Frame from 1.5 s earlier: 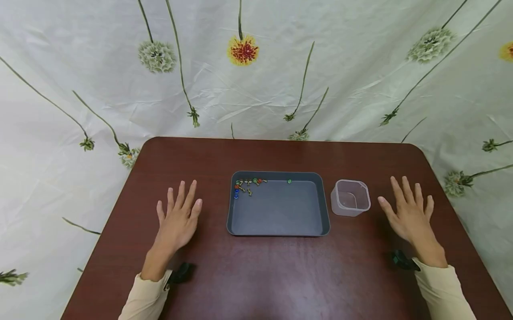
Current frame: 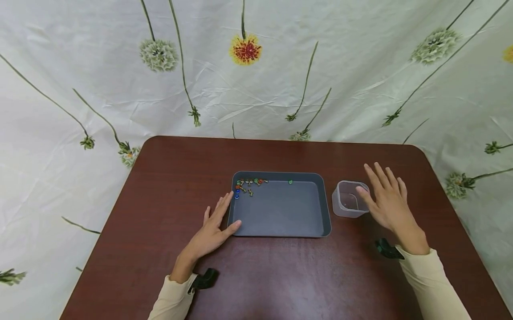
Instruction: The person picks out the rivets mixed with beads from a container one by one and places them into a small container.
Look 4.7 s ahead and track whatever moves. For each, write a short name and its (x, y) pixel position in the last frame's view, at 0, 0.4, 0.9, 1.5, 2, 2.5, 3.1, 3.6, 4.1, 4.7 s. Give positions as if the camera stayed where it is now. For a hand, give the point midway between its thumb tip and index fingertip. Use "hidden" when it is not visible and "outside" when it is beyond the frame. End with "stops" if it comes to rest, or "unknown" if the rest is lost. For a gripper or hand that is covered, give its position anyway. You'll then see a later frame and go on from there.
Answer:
right hand: (351, 175) (339, 174) (318, 171) (287, 172) (265, 174) (246, 186) (242, 192) (240, 194) stops

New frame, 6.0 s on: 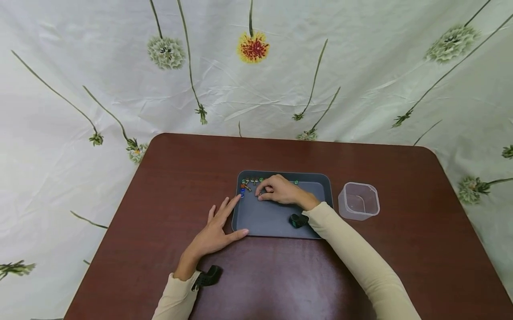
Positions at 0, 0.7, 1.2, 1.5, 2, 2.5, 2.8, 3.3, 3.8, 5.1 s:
small metal rivet: (257, 196) (259, 190) (273, 176) (283, 177) (310, 175) (334, 181) (347, 184) (356, 189) (360, 191) hidden
right hand: (246, 197) (249, 190) (263, 177) (272, 178) (299, 177) (323, 182) (335, 186) (345, 190) (350, 193) (346, 194)

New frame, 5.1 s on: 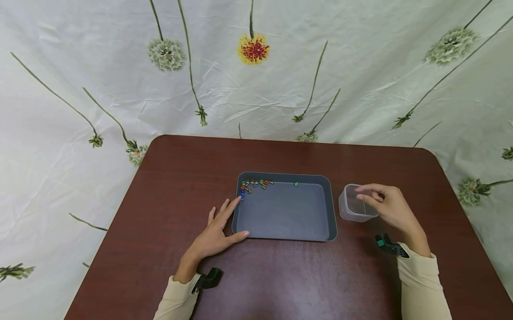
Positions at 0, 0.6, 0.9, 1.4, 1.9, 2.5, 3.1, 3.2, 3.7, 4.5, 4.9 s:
right hand: (346, 195) (337, 195) (332, 196) (324, 195) (314, 193) (295, 188) (276, 182) (274, 182) (263, 187) (245, 186) (239, 191)

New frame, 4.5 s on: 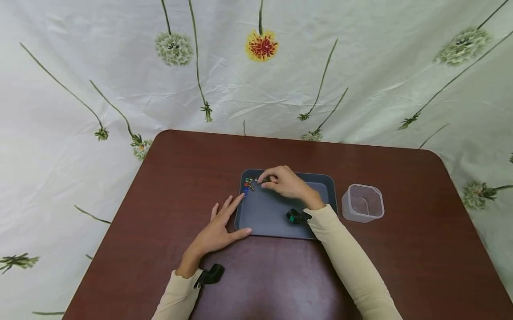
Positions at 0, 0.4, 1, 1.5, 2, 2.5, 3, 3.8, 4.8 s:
small metal rivet: (252, 189) (252, 189) (253, 190) (255, 189) (256, 187) (257, 188) (257, 187) (266, 183) (287, 182)
right hand: (249, 184) (243, 188) (242, 190) (244, 189) (246, 187) (246, 188) (246, 187) (255, 182) (276, 182)

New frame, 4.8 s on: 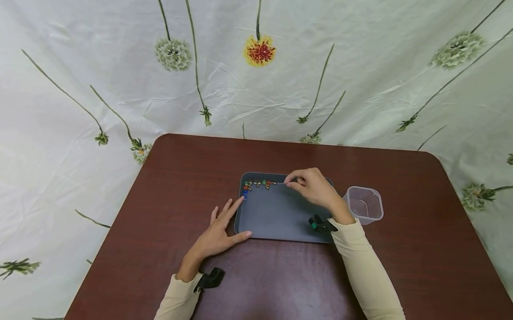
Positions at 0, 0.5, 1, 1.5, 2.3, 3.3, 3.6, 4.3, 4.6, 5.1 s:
small metal rivet: (286, 184) (303, 183) (314, 183) (331, 185) (346, 191) (358, 197) hidden hidden hidden hidden
right hand: (276, 184) (292, 184) (303, 184) (321, 186) (335, 192) (347, 198) (348, 198) (343, 196) (338, 196) (326, 193)

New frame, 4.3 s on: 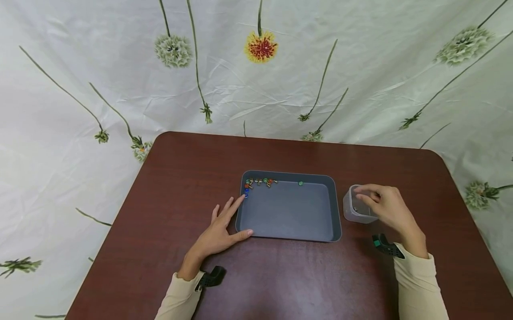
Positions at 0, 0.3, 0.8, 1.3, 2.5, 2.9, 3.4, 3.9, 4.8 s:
right hand: (345, 195) (340, 194) (328, 192) (310, 188) (272, 185) (261, 185) (259, 185) stops

